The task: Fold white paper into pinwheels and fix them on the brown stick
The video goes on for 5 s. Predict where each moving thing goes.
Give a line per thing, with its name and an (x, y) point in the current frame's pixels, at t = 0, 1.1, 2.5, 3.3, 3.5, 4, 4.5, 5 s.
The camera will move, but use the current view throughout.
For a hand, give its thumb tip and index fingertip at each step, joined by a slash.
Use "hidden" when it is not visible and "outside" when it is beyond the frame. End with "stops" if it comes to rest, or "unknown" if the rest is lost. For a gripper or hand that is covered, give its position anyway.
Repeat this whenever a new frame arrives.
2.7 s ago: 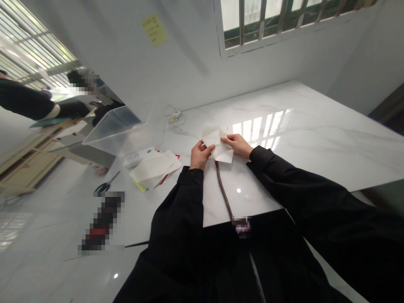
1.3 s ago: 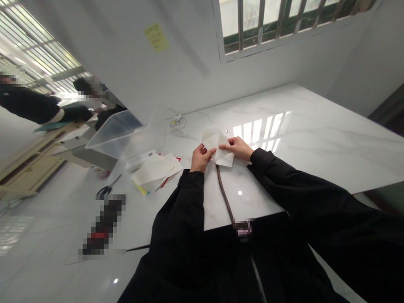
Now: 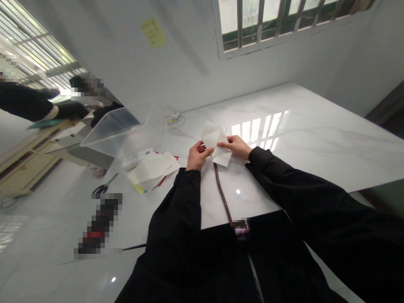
creased white paper square: (216, 143) (216, 145) (215, 149) (219, 139) (219, 138) (214, 140) (202, 137) (204, 137)
left hand: (215, 149)/(210, 142) (214, 147)/(211, 142) (214, 150)/(212, 144) (217, 150)/(214, 149) (217, 148)/(213, 149) (218, 149)/(202, 134) (211, 145)/(202, 138) (208, 144)/(202, 139)
right hand: (216, 145)/(217, 146) (216, 146)/(219, 149) (216, 147)/(217, 150) (221, 137)/(221, 140) (219, 137)/(220, 141) (215, 143)/(217, 148) stops

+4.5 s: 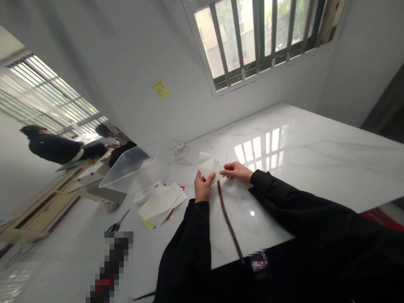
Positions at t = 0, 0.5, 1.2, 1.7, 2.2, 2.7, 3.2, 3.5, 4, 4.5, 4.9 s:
creased white paper square: (207, 165) (209, 165) (210, 163) (222, 161) (222, 169) (223, 177) stops
left hand: (216, 172)/(208, 166) (214, 171)/(208, 167) (214, 171)/(211, 168) (220, 172)/(217, 175) (216, 172)/(213, 168) (215, 173)/(212, 171) (217, 173)/(209, 163) (222, 175)/(216, 166) (222, 175)/(217, 170) stops
right hand: (218, 173)/(223, 175) (219, 172)/(224, 176) (220, 174)/(225, 178) (222, 167)/(227, 169) (224, 175)/(232, 175) (225, 182)/(230, 181) stops

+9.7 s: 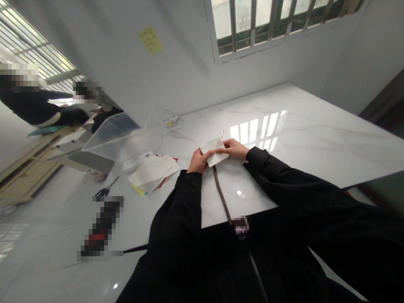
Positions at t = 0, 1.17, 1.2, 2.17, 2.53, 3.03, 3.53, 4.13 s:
right hand: (214, 152)/(215, 152) (214, 145)/(216, 149) (214, 145)/(216, 149) (217, 136)/(225, 147) (213, 146)/(220, 151) (213, 151)/(216, 152) stops

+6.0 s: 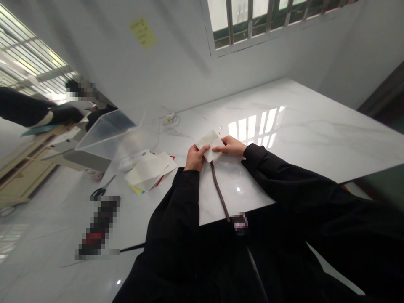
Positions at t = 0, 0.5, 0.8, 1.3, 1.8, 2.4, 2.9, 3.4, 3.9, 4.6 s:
right hand: (211, 150)/(218, 152) (211, 150)/(217, 152) (212, 150)/(217, 152) (212, 150)/(217, 151) (212, 150)/(217, 152) (212, 150)/(217, 151) (213, 148)/(214, 149) (216, 146)/(217, 141) stops

